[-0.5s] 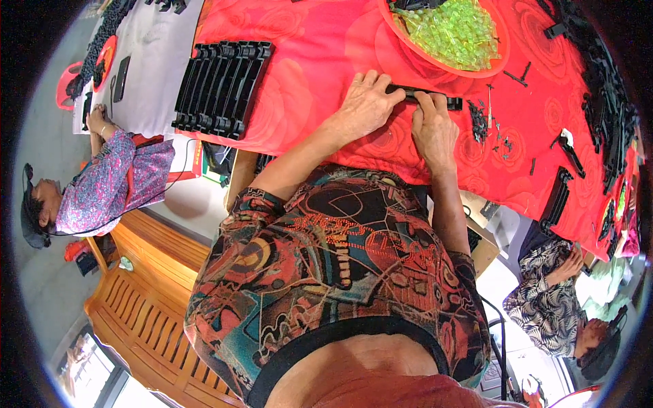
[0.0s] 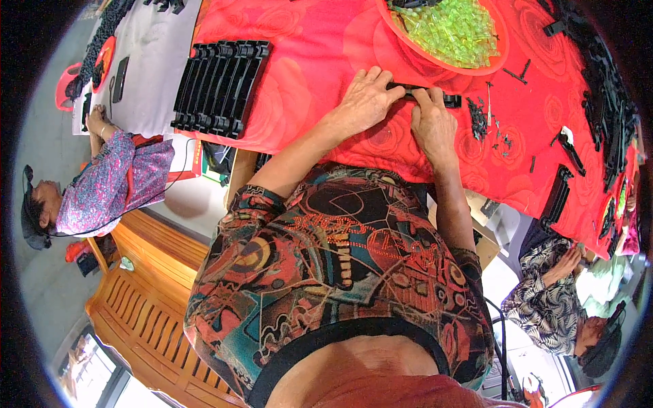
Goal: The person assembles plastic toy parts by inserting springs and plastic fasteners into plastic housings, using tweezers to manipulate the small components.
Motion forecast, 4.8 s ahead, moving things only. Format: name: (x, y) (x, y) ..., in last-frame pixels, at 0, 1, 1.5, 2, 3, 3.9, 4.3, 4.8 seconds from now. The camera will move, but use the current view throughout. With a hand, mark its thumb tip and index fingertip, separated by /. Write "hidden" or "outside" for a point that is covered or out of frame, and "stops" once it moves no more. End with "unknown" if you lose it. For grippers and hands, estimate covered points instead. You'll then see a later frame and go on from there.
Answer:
left hand: (389, 98)/(399, 90) (392, 102)/(403, 92) (394, 100)/(405, 90) (393, 99)/(401, 90) (337, 19)/(334, 14) outside outside outside
right hand: (417, 106)/(417, 93) (447, 72)/(432, 59) (447, 70)/(431, 60) (435, 70)/(419, 60) (379, 130)/(383, 123) (364, 124)/(372, 122) stops

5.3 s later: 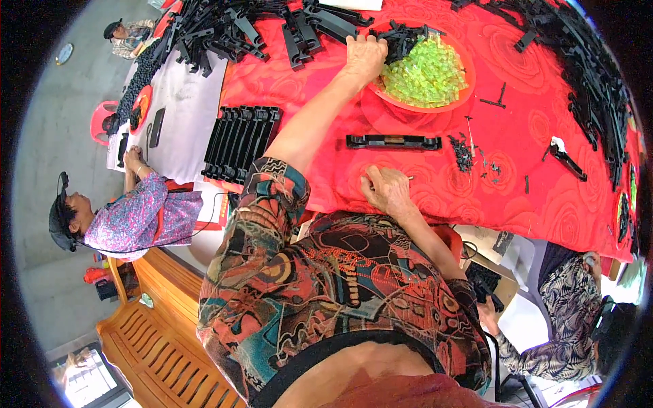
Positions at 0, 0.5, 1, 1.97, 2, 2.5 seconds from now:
small flat black plastic strip: hidden hidden (403, 158) (414, 157) (415, 154) (408, 152)
left hand: (383, 58)/(377, 48) (379, 44)/(373, 42) (398, 158)/(400, 155) (386, 151)/(382, 131) (384, 149)/(381, 129) (384, 163)/(383, 148)
right hand: (366, 178)/(373, 177) (367, 177)/(374, 173) (406, 159)/(408, 154) (422, 158)/(424, 162) (423, 156)/(425, 159) (416, 149)/(423, 155)

